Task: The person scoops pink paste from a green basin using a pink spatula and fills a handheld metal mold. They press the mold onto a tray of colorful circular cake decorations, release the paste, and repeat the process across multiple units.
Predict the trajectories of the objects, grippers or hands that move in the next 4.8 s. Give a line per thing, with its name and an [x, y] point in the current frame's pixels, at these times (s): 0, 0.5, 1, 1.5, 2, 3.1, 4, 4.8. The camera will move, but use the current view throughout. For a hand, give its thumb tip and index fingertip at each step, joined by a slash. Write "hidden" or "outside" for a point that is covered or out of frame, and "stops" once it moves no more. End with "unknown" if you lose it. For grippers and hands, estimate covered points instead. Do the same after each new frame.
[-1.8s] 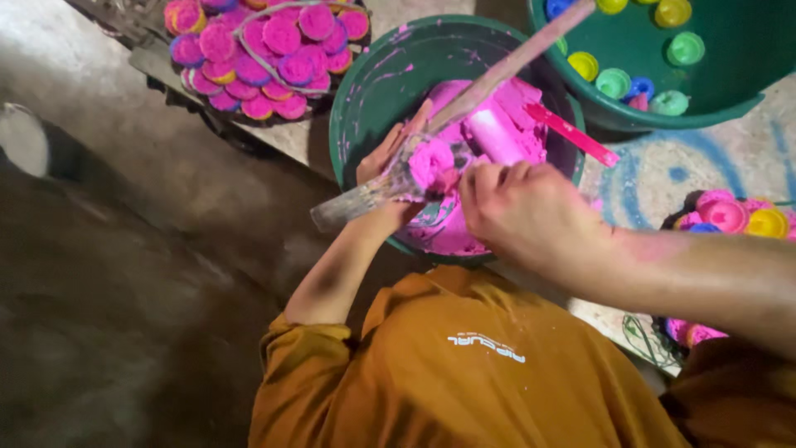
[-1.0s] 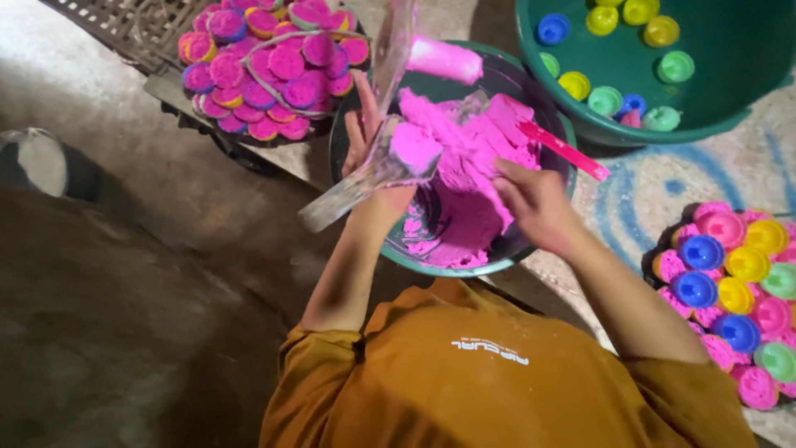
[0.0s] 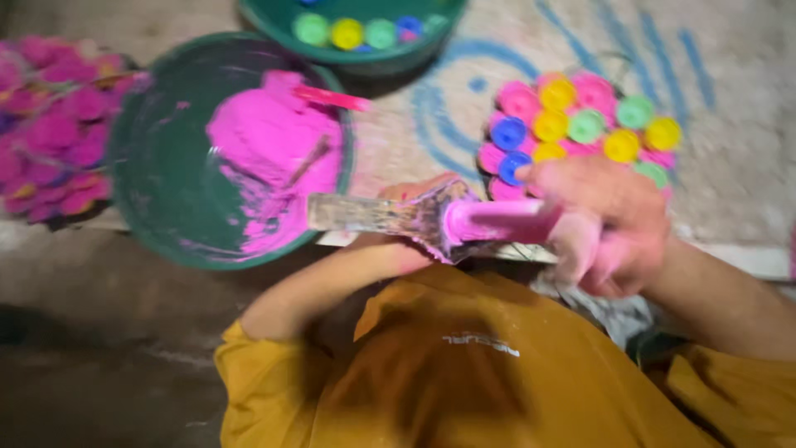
hinged metal paste press: [458, 221] [631, 185] [677, 189] [650, 183] [663, 173] [631, 155] [598, 144] [602, 135]
left hand: [475, 234]/[471, 214] [650, 191]/[654, 165] [623, 97]/[671, 82] [595, 93]/[627, 92] [612, 78]/[645, 80] [536, 59]/[583, 62] [520, 75]/[540, 83] [527, 59]/[545, 69]
right hand: [584, 273]/[543, 182] [737, 234]/[667, 215] [745, 220]/[671, 234] [705, 217]/[650, 237] [717, 204]/[660, 215] [691, 163]/[650, 207] [649, 161]/[651, 205] [648, 147]/[650, 190]

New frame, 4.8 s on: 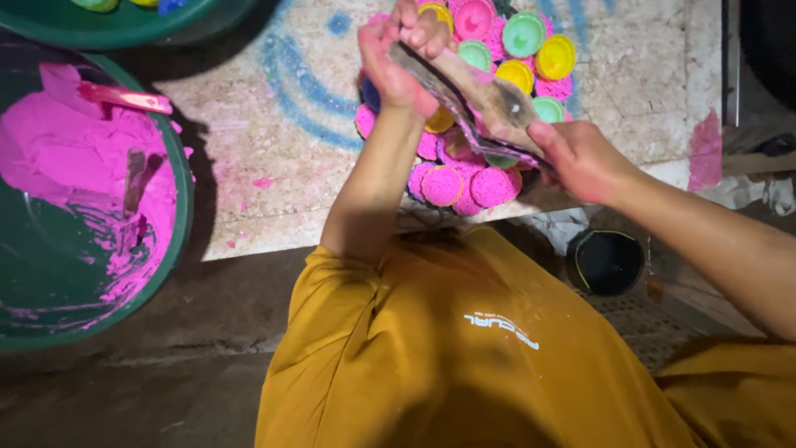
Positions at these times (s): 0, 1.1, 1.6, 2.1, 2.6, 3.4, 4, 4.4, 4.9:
hinged metal paste press: [485, 112] [545, 76] [469, 88] [456, 81] [462, 78] [544, 54] outside outside outside
left hand: [380, 18]/[407, 29] [420, 184]/[442, 161] [355, 4]/[383, 26] [354, 9]/[370, 39] [362, 7]/[377, 31] [444, 141]/[438, 77] outside/[496, 413] outside outside
right hand: [536, 122]/[544, 166] [608, 114]/[551, 145] [518, 78]/[536, 140] [500, 81]/[516, 108] [507, 76]/[527, 103] [609, 79]/[586, 116] outside/[596, 432] outside outside

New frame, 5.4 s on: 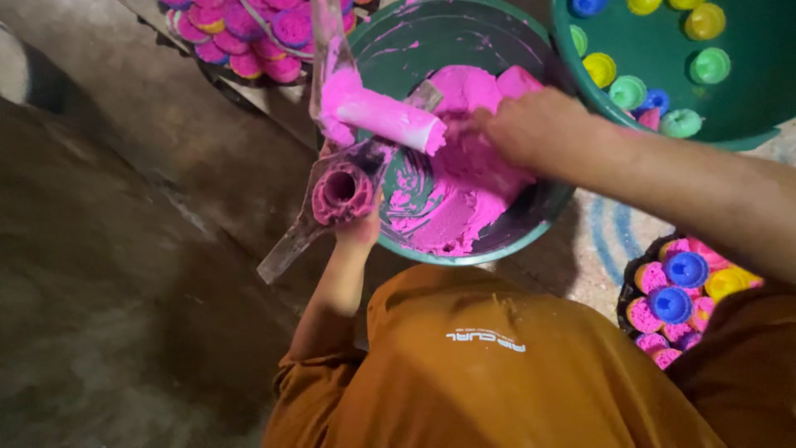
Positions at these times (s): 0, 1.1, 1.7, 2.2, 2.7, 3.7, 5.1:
hinged metal paste press: [348, 162] [392, 168] [432, 183] [425, 174] [425, 169] [387, 109] [709, 325]
paste-coated spatula with dark handle: [463, 127] [521, 224] [499, 211] [496, 205] [494, 199] [436, 177] [492, 186]
left hand: [373, 180]/[368, 169] [395, 178]/[384, 149] [447, 199]/[446, 184] [428, 185]/[433, 141] [426, 162]/[423, 120] [404, 108]/[375, 69] [630, 358]/[669, 337]
right hand: [501, 139]/[492, 129] [603, 241]/[582, 227] [593, 262]/[566, 226] [591, 265]/[562, 224] [588, 255]/[565, 216] [473, 218]/[459, 188] outside

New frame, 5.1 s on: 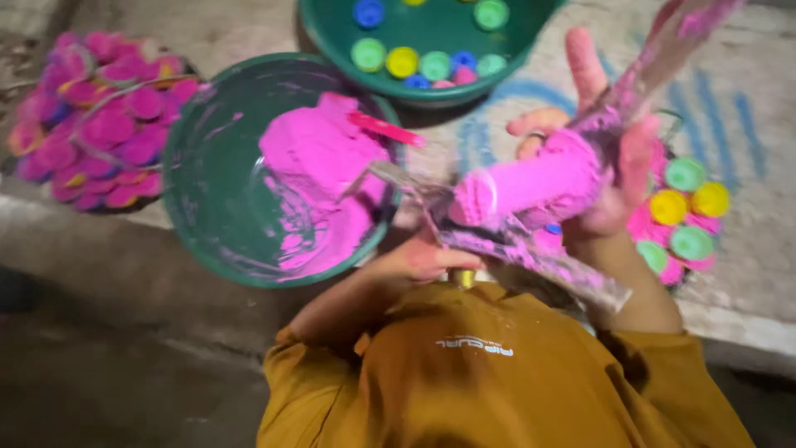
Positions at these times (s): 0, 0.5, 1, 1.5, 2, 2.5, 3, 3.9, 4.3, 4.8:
hinged metal paste press: [510, 205] [753, 242] [771, 208] [711, 169] [714, 167] [717, 155] [722, 167] [731, 179] [729, 173] [740, 170]
left hand: [484, 266]/[511, 232] [771, 280]/[769, 242] [704, 136]/outside [628, 92]/[655, 86] [633, 94]/[658, 88] [642, 72]/[673, 81] [629, 183]/[622, 147] [666, 84]/[690, 99] [670, 77]/[688, 93] [686, 74]/[704, 88]
right hand: [664, 137]/[585, 71] outside outside/[756, 266] [773, 198]/[734, 233] [767, 197]/[734, 238] [772, 187]/[734, 229] [794, 201]/[720, 214] [785, 208]/[752, 259] [776, 202]/[745, 232] [787, 195]/[766, 231]

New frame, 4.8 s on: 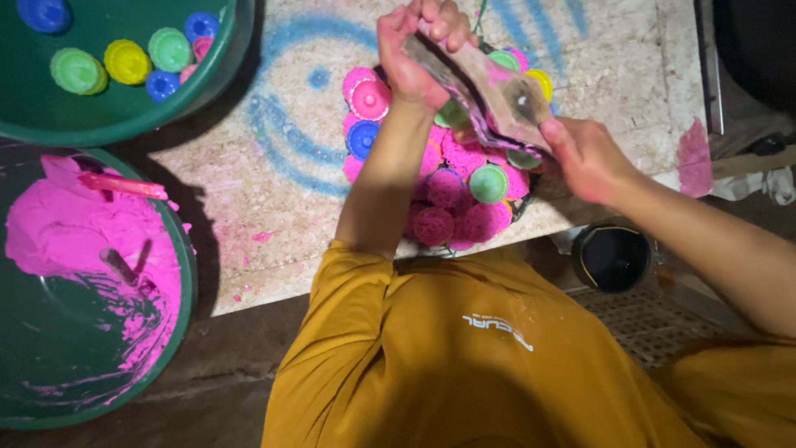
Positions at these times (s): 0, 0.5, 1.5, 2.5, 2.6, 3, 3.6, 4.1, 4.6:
hinged metal paste press: [498, 106] [496, 104] [550, 78] [498, 98] [500, 88] [509, 94] [531, 67] [591, 54] outside
left hand: [399, 8]/[425, 21] [398, 3]/[427, 17] [428, 152]/[434, 126] [417, 18]/[430, 39] [419, 11]/[432, 34] [434, 11]/[439, 37] [453, 51]/[476, 63] [487, 118]/[492, 68] [483, 443]/[492, 405]
right hand: [545, 121]/[549, 152] [547, 119]/[553, 159] [608, 112]/[566, 142] [548, 104]/[548, 128] [551, 100]/[557, 121] [556, 100]/[558, 125] [586, 89]/[571, 118] [629, 107]/[628, 126] outside/[573, 381]

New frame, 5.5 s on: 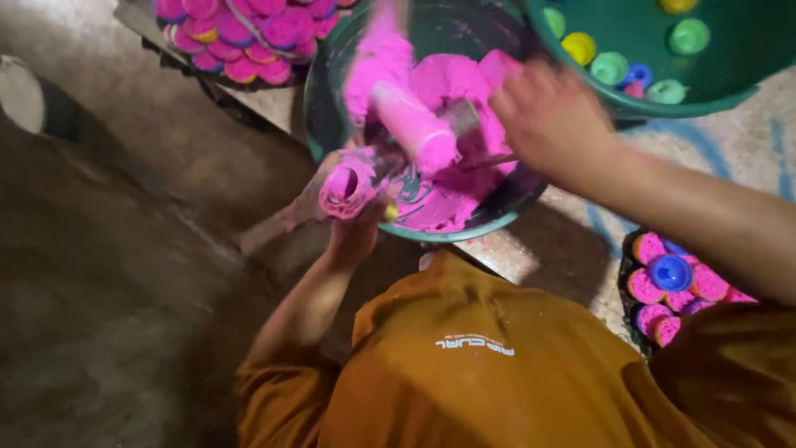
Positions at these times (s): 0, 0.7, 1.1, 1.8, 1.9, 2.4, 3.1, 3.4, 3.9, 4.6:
hinged metal paste press: [367, 159] [366, 183] [357, 165] [389, 162] [387, 165] [374, 152] [356, 135] [378, 133] [347, 102] [339, 77]
paste-coated spatula with dark handle: [485, 163] [494, 220] [458, 232] [426, 177] [428, 186] [426, 171] [424, 122] [401, 154] [397, 123] [423, 142]
left hand: [376, 179]/[393, 176] [400, 189]/[397, 165] [403, 177]/[390, 131] [397, 163]/[400, 130] [394, 173]/[395, 154] [385, 151]/[370, 109] [365, 124]/[336, 70] [390, 132]/[370, 79] [379, 108]/[352, 65] [374, 89]/[327, 42]
right hand: [511, 125]/[501, 95] [549, 239]/[523, 216] [520, 257]/[481, 231] [461, 185]/[455, 172] [483, 208]/[460, 184] [483, 197]/[471, 178] [523, 165]/[513, 149] [425, 155]/[430, 141] [434, 171]/[419, 134] [447, 164]/[441, 148]

